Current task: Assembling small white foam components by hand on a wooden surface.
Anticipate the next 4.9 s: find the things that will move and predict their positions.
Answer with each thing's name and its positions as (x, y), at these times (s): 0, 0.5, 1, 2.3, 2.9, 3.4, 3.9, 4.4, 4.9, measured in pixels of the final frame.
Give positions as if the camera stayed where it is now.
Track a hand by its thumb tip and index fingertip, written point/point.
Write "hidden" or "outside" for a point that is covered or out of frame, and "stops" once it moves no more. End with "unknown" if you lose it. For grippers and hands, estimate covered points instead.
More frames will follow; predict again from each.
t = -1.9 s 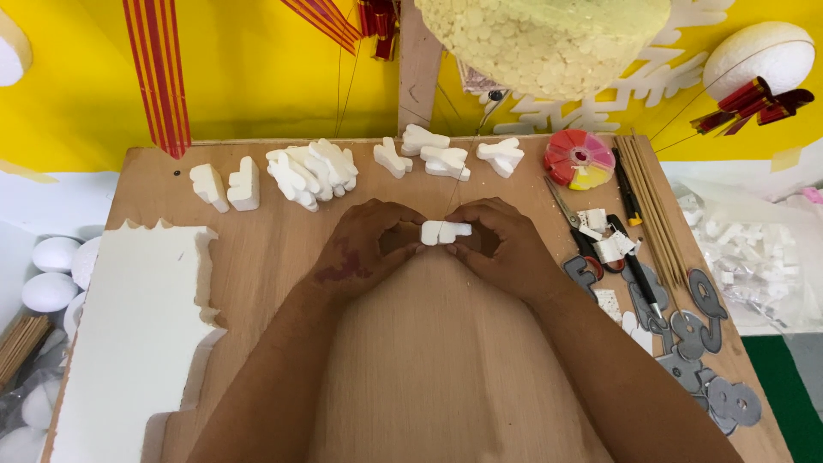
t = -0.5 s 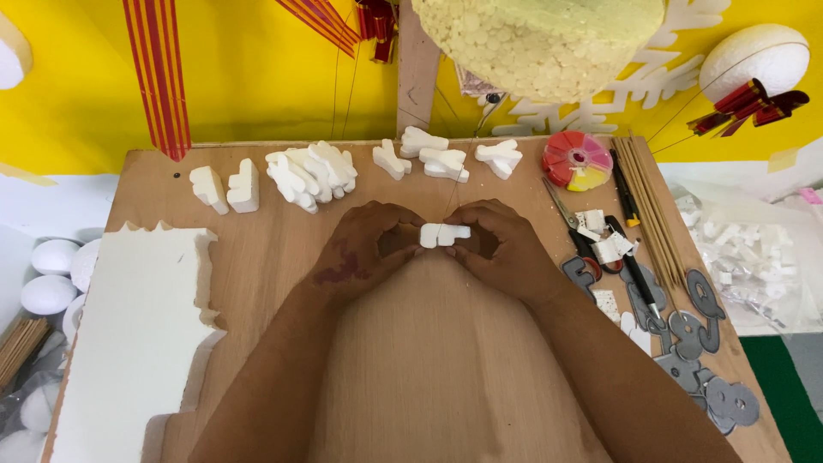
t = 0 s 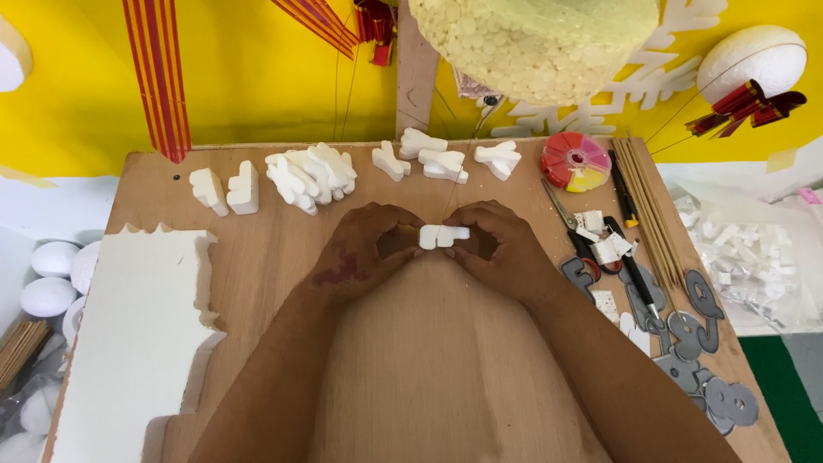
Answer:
small notched white foam piece: (441, 235) (441, 236) (441, 237) (429, 215) (413, 225) (396, 262) (390, 283) (422, 303) (426, 315)
left hand: (415, 245)/(422, 222) (414, 245)/(423, 224) (413, 247)/(421, 223) (404, 232)/(407, 211) (387, 246)/(389, 216) (373, 282)/(370, 252) (366, 295)/(367, 273) (393, 317)/(403, 289) (418, 333)/(422, 296)
right hand: (451, 249)/(446, 225) (452, 249)/(445, 223) (449, 248)/(444, 224) (457, 231)/(447, 198) (505, 197)/(502, 189) (490, 227)/(484, 229) (472, 298)/(467, 283) (433, 317)/(424, 286) (441, 327)/(439, 304)

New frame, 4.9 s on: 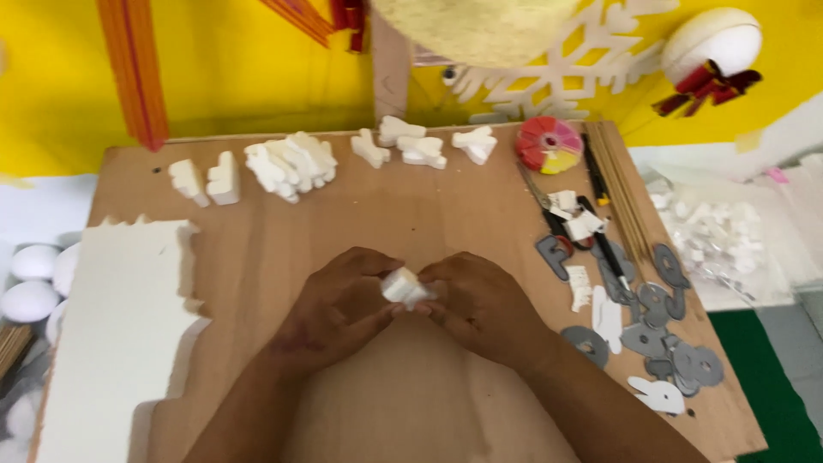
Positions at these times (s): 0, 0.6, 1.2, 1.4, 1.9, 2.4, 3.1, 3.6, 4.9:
small notched white foam piece: (405, 288) (403, 286) (403, 289) (403, 290) (386, 274) (376, 277) (375, 278) (402, 303) (409, 298)
wooden skewer: hidden hidden hidden hidden (567, 202) (530, 272) (553, 278) (427, 279) (433, 269)
left hand: (398, 305)/(401, 271) (388, 293)/(404, 261) (390, 296)/(403, 263) (388, 296)/(402, 264) (376, 288)/(379, 248) (370, 284)/(376, 251) (375, 287)/(381, 255) (397, 313)/(406, 283) (399, 310)/(406, 277)
right hand: (420, 300)/(417, 278) (642, 221)/(641, 214) (620, 227)/(634, 211) (634, 223)/(643, 208) (558, 210)/(551, 201) (498, 269)/(478, 272) (489, 267)/(472, 271) (425, 307)/(415, 278) (430, 291)/(430, 290)

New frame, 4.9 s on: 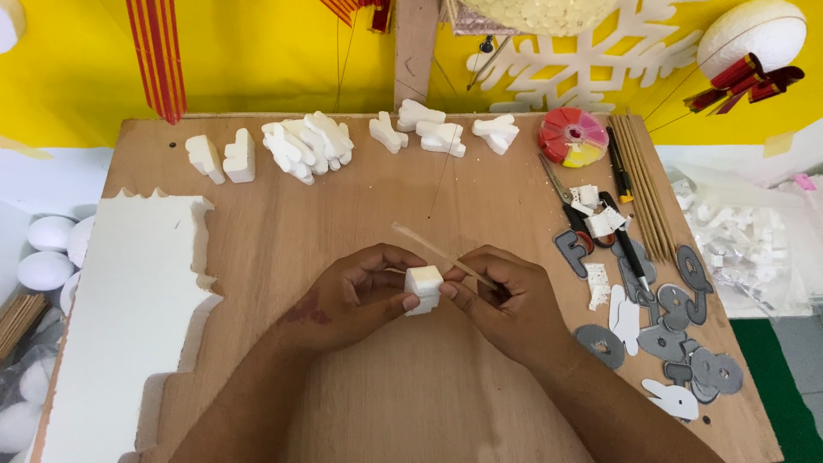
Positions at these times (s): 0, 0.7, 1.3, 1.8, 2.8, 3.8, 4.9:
small notched white foam piece: (423, 288) (396, 273) (422, 288) (410, 277) (404, 272) (433, 287) (447, 270)
wooden skewer: (450, 260) (558, 245) (463, 267) (457, 269) (524, 253) (489, 286) (489, 286)
left hand: (413, 301)/(421, 266) (384, 262)/(404, 240) (402, 283)/(422, 257) (388, 268)/(407, 246) (390, 260)/(401, 234) (419, 311)/(419, 269) (439, 309)/(430, 278)
right hand: (445, 282)/(445, 281) (528, 254)/(485, 255) (442, 285)/(438, 279) (474, 279)/(478, 279) (509, 233)/(496, 262) (452, 304)/(454, 260) (472, 288)/(461, 232)

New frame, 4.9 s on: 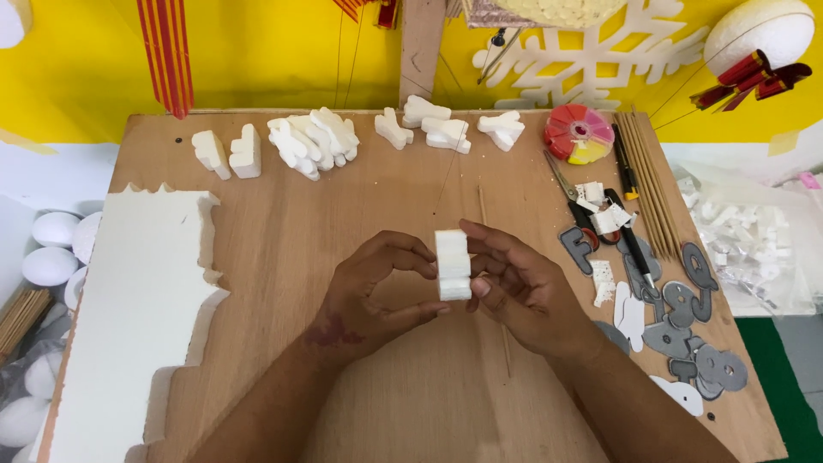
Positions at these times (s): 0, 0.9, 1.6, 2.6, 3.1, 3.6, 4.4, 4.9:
small notched white foam piece: (453, 265) (450, 268) (445, 260) (445, 279) (445, 281) (427, 302) stops
left hand: (445, 304)/(436, 273) (433, 284)/(427, 255) (439, 296)/(433, 248) (430, 303)/(431, 259) (430, 299)/(428, 264) (354, 239)/(357, 206) (333, 233)/(277, 159) (333, 236)/(286, 162)
right hand: (478, 283)/(467, 228) (464, 281)/(454, 244) (470, 272)/(470, 220) (445, 296)/(440, 262) (451, 292)/(442, 259) (437, 317)/(424, 289) (447, 317)/(429, 285) (448, 316)/(423, 284)

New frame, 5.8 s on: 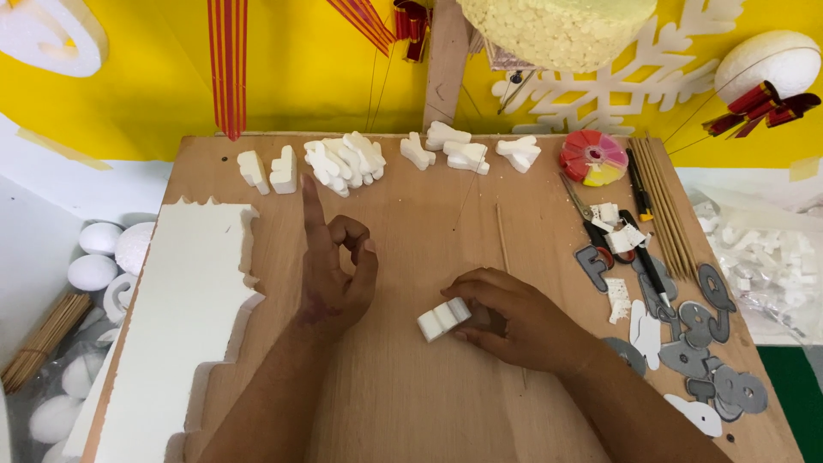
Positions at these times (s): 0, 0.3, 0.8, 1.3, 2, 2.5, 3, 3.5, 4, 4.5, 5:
left hand: (363, 243)/(312, 176) (359, 245)/(312, 176) (349, 246)/(280, 179) (338, 242)/(255, 182) (337, 241)/(253, 178) (348, 242)/(337, 178) (324, 229)/(229, 184) (306, 227)/(208, 189) (326, 229)/(251, 179) (322, 230)/(293, 175) (346, 241)/(308, 180)
right hand: (457, 332)/(442, 298) (461, 328)/(444, 299) (473, 321)/(441, 295) stops

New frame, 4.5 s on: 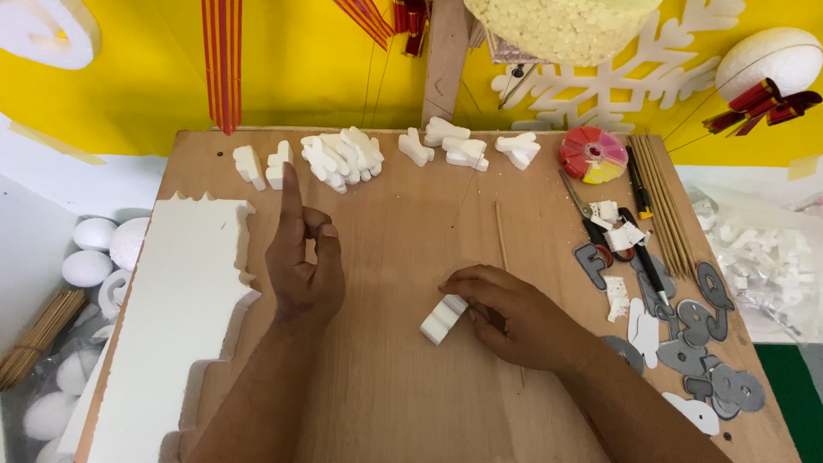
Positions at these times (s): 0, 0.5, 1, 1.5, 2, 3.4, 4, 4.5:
wooden skewer: (509, 293) (509, 293) (509, 293) (509, 293) (509, 293) (597, 212) (583, 198) (608, 203)
left hand: (318, 227)/(288, 171) (343, 238)/(304, 176) (332, 239)/(307, 176) (374, 261)/(410, 244) (410, 308)/(427, 291) (443, 343)/(443, 296) stops
right hand: (474, 313)/(441, 292) (471, 314)/(440, 293) (469, 315)/(440, 295) (467, 314)/(438, 296) (468, 310)/(436, 294) (590, 219)/(577, 222) (519, 245)/(519, 239) (531, 239)/(525, 232)

